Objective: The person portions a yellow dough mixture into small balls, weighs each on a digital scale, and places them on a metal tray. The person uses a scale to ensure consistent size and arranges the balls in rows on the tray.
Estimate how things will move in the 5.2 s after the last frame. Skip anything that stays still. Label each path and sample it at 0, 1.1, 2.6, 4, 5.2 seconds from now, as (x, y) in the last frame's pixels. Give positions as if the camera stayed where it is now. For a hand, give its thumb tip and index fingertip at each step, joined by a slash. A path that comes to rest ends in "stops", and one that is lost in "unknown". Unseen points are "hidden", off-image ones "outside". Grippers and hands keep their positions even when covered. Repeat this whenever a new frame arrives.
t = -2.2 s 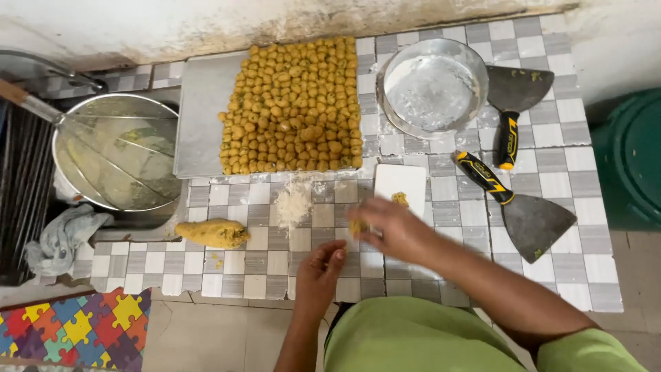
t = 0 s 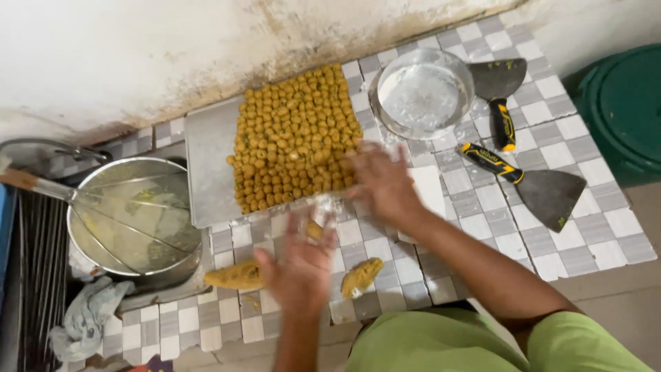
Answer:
small yellow dough lump: (362, 276) (380, 262) (379, 258) (379, 264) (374, 265)
left hand: (260, 244)/(299, 211) (368, 245)/(364, 237) (388, 257)/(380, 246) (370, 263)/(369, 259) (378, 264)/(379, 255)
right hand: (349, 201)/(344, 159) (413, 196)/(412, 179) (416, 208)/(413, 206) (384, 236)/(386, 240) (412, 234)/(406, 238)

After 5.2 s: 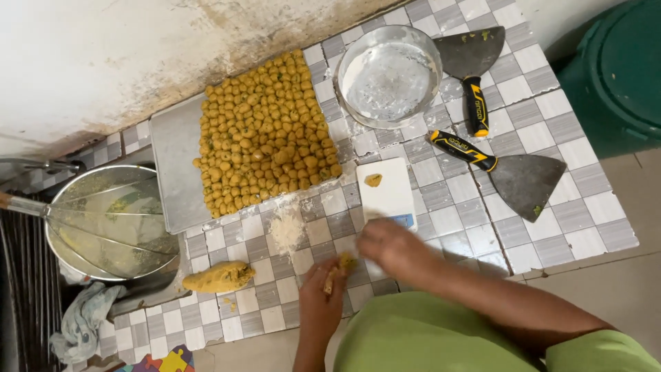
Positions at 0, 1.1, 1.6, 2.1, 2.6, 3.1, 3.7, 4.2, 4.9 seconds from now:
small yellow dough lump: (338, 272) (337, 272) (337, 272) (337, 272) (337, 272) (337, 272) (342, 266) (342, 266) (344, 228)
small yellow dough piece: (373, 180) (373, 180) (373, 180) (373, 180) (357, 205) hidden hidden hidden hidden
left hand: (338, 273)/(340, 262) (343, 275)/(333, 256) (252, 269)/(301, 232) (168, 344)/(162, 288) (197, 258)/(234, 229) (206, 256)/(246, 232) (341, 293)/(327, 242) (351, 295)/(329, 258) (336, 203)/(300, 187)
right hand: (369, 244)/(361, 249) (366, 187)/(365, 185) (301, 322)/(278, 300) (258, 274)/(264, 254) (363, 204)/(360, 197) (180, 361)/(152, 313) (336, 241)/(369, 200) (414, 242)/(442, 206) (515, 233)/(535, 185)

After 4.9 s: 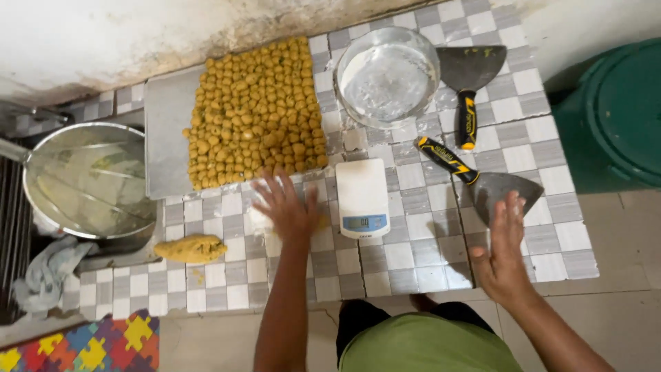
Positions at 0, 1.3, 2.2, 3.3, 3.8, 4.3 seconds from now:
small yellow dough lump: (320, 221) (310, 263) (296, 265) (271, 262) stops
small yellow dough piece: hidden hidden (351, 187) (361, 180) (345, 167) (345, 167)
small yellow dough piece: hidden hidden hidden (391, 184) (332, 209) hidden
left hand: (315, 195)/(282, 174) (327, 267)/(315, 252) (312, 260)/(307, 255) (361, 191)/(358, 173) (299, 196)/(298, 169) (253, 211)/(291, 184)
right hand: (476, 248)/(501, 204) (319, 264)/(317, 256) (308, 259)/(298, 235) (384, 196)/(393, 173) (326, 209)/(311, 193) (254, 297)/(246, 239)

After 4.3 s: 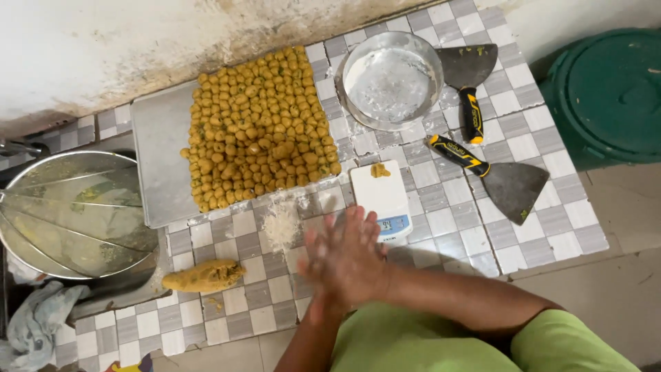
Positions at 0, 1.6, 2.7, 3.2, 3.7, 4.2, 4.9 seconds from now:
small yellow dough lump: (313, 277) (313, 277) (343, 270) (343, 271) (337, 272) (331, 273) hidden
small yellow dough piece: hidden hidden hidden hidden (421, 181) (414, 180) (402, 179)
left hand: (291, 227)/(324, 195) (285, 272)/(264, 220) (347, 273)/(342, 263) (343, 272)/(339, 270) (335, 279)/(332, 275) (324, 276)/(328, 263) (344, 260)/(325, 253)
right hand: (309, 317)/(291, 257) (317, 142)/(341, 86) (392, 217)/(385, 198) (345, 277)/(336, 263) (420, 198)/(416, 174) (374, 199)/(364, 195) (396, 192)/(389, 169)

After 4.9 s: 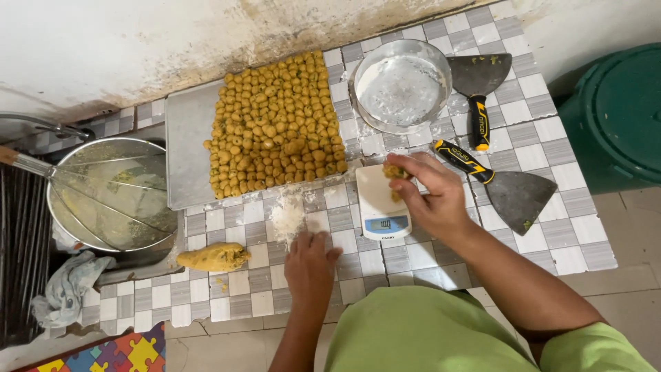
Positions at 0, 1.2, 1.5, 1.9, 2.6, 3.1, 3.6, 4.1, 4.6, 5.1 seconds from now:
small yellow dough lump: hidden (320, 261) (322, 264) (317, 264) (308, 264) (308, 264) (308, 264) (309, 266) (309, 268) (310, 276)
small yellow dough piece: (397, 194) (397, 194) (397, 194) (397, 194) (397, 194) (383, 194) (374, 195) hidden hidden hidden
small yellow dough piece: (393, 170) hidden hidden (336, 202) (394, 202) hidden hidden hidden hidden hidden
left hand: (341, 249)/(324, 241) (319, 274)/(322, 275) (320, 269)/(317, 266) (336, 226)/(323, 217) (364, 190)/(365, 174) (296, 175)/(341, 143) (252, 174)/(269, 160) (274, 206)/(315, 180) (322, 284)/(312, 256) (325, 286)/(314, 260)
right hand: (387, 182)/(383, 161) (358, 253)/(345, 249) (376, 201)/(375, 183) (341, 204)/(334, 194) (395, 210)/(391, 196) (295, 236)/(277, 192) (370, 203)/(373, 183) (281, 298)/(256, 255) (292, 205)/(287, 168) (316, 274)/(314, 268)

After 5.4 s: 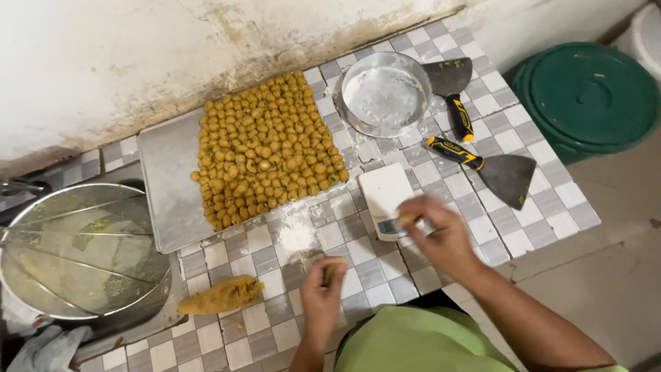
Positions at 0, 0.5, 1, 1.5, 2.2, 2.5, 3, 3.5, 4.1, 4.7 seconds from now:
small yellow dough lump: (328, 274) (343, 274) (356, 273) (353, 271) (351, 270) (350, 270) (348, 270) (347, 271) (372, 263) (370, 286)
small yellow dough piece: (405, 219) (403, 171) (403, 171) (388, 189) hidden hidden hidden hidden hidden hidden
small yellow dough piece: hidden hidden (471, 135) (396, 202) (403, 200) hidden hidden hidden hidden hidden
small yellow dough piece: hidden hidden hidden hidden hidden hidden hidden hidden (411, 228) (394, 182)
left hand: (342, 266)/(342, 263) (392, 272)/(363, 249) (365, 274)/(357, 264) (343, 268)/(329, 245) (313, 229)/(355, 186) (211, 280)/(239, 230) (333, 247)/(346, 214) (357, 278)/(343, 263) (380, 261)/(379, 259) (377, 279)/(348, 249)
right hand: (403, 224)/(398, 212) (395, 281)/(378, 266) (456, 163)/(452, 136) (389, 188)/(389, 173) (286, 270)/(265, 239) (388, 208)/(387, 183) (364, 328)/(330, 257) (355, 219)/(349, 169) (416, 234)/(405, 224) (384, 293)/(361, 270)

